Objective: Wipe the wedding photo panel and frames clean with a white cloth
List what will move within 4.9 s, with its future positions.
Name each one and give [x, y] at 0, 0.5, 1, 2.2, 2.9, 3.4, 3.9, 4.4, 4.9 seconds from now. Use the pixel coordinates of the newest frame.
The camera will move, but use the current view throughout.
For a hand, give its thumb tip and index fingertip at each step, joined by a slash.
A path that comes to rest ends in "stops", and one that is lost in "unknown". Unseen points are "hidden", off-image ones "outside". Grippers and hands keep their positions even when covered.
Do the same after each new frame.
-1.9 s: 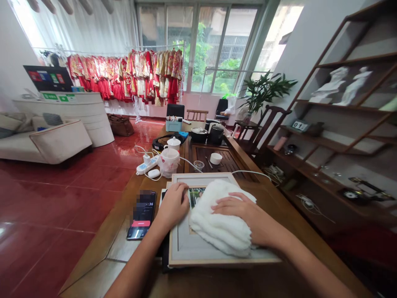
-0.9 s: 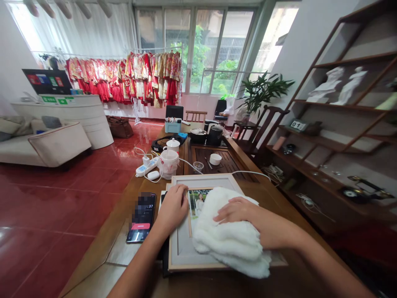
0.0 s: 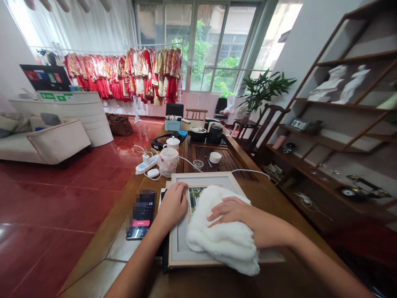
white cloth: [221, 228] [213, 192] [222, 227] [211, 186] [208, 188] [232, 189] [210, 187] [218, 188] [228, 188]
right hand: [229, 247]/[211, 235] [215, 201]/[200, 188] [226, 240]/[210, 230] [209, 185]/[199, 178] [207, 192]/[196, 183] [228, 187]/[221, 183] [206, 190]/[196, 181] [215, 191]/[205, 183] [225, 189]/[216, 181]

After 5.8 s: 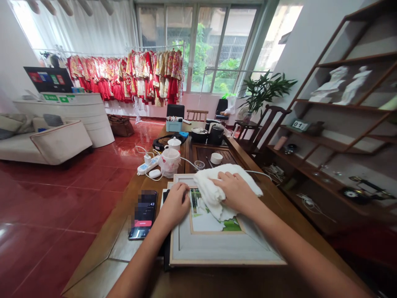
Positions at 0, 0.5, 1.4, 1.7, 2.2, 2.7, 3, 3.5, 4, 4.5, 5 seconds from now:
white cloth: [224, 190] [232, 190] [224, 191] [218, 193] [223, 220] [227, 239] [245, 237] [220, 239] [221, 239] [242, 238] [214, 240]
right hand: [222, 192]/[212, 183] [227, 188]/[218, 182] [226, 194]/[211, 184] [221, 195]/[204, 184] [231, 218]/[213, 209] [232, 245]/[212, 236] [248, 238]/[228, 235] [231, 250]/[204, 235] [230, 253]/[205, 233] [249, 249]/[228, 238] [226, 258]/[199, 236]

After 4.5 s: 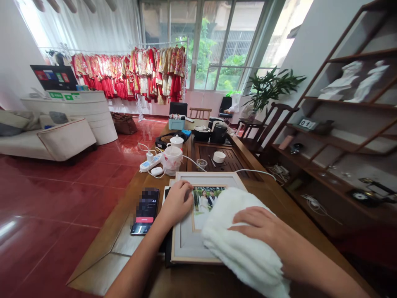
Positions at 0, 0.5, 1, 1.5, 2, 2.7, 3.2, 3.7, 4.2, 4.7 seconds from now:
white cloth: [244, 238] [215, 238] [238, 238] [252, 240] [232, 239] [249, 233] [250, 189] [277, 227] [249, 187] [279, 237]
left hand: [190, 195]/[195, 192] [191, 194]/[196, 192] [191, 194]/[197, 192] [194, 194]/[200, 192] [195, 194]/[201, 192] [199, 193]/[204, 192] [201, 193]/[204, 192] stops
right hand: [251, 248]/[229, 237] [227, 257]/[200, 234] [239, 253]/[220, 237] [256, 255]/[238, 243] [244, 260]/[219, 238] [260, 253]/[238, 231] [253, 196]/[240, 181] [279, 249]/[258, 222] [248, 196]/[239, 181] [292, 265]/[262, 228]

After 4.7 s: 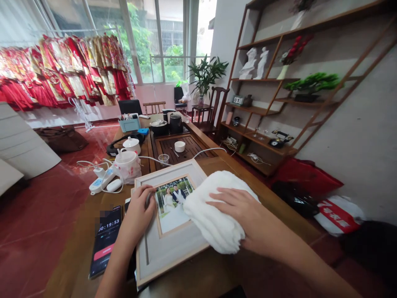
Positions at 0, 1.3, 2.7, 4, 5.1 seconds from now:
white cloth: [220, 208] [208, 191] [196, 173] [202, 192] [203, 197]
right hand: [232, 227]/[207, 207] [210, 201]/[196, 184] [195, 183]/[188, 168] [210, 203]/[194, 184] [211, 208]/[195, 190]

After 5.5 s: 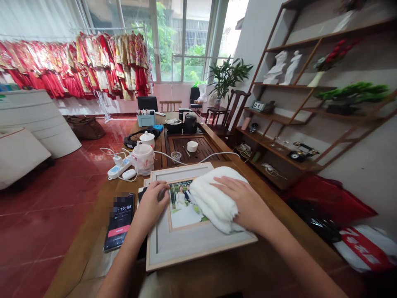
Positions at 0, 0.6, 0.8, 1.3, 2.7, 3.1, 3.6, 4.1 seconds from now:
white cloth: [219, 197] [214, 188] [226, 208] [211, 180] [212, 178] [217, 197] [232, 229] [199, 208]
left hand: [169, 193]/[173, 191] [168, 191]/[173, 190] [168, 191]/[173, 191] [168, 193]/[173, 192] [168, 193]/[174, 192] [166, 193]/[173, 194] [165, 195]/[171, 195] [161, 198]/[167, 191]
right hand: [225, 207]/[210, 187] [219, 197]/[208, 179] [239, 224]/[217, 201] [214, 188]/[205, 170] [214, 185]/[206, 169] [225, 207]/[212, 188] [245, 240]/[227, 217] [214, 225]/[187, 199]

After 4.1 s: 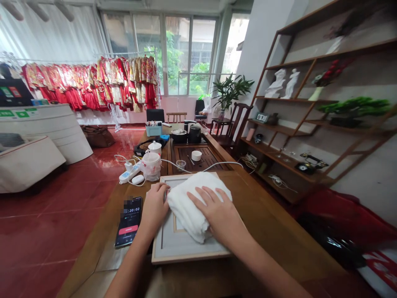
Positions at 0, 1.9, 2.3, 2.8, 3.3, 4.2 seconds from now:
white cloth: [198, 204] [217, 210] [277, 219] [343, 246] [341, 247] [305, 226]
white-framed wedding photo: [194, 212] [216, 215] [276, 224] [340, 251] [340, 259] [308, 235]
left hand: [168, 196]/[173, 191] [180, 203]/[174, 190] [232, 208]/[219, 190] [292, 232]/[269, 208] [302, 241]/[279, 219] [289, 244]/[282, 235]
right hand: [210, 218]/[189, 196] [246, 198]/[241, 187] [304, 213]/[298, 200] [386, 245]/[370, 228] [382, 243]/[368, 233] [334, 218]/[325, 210]

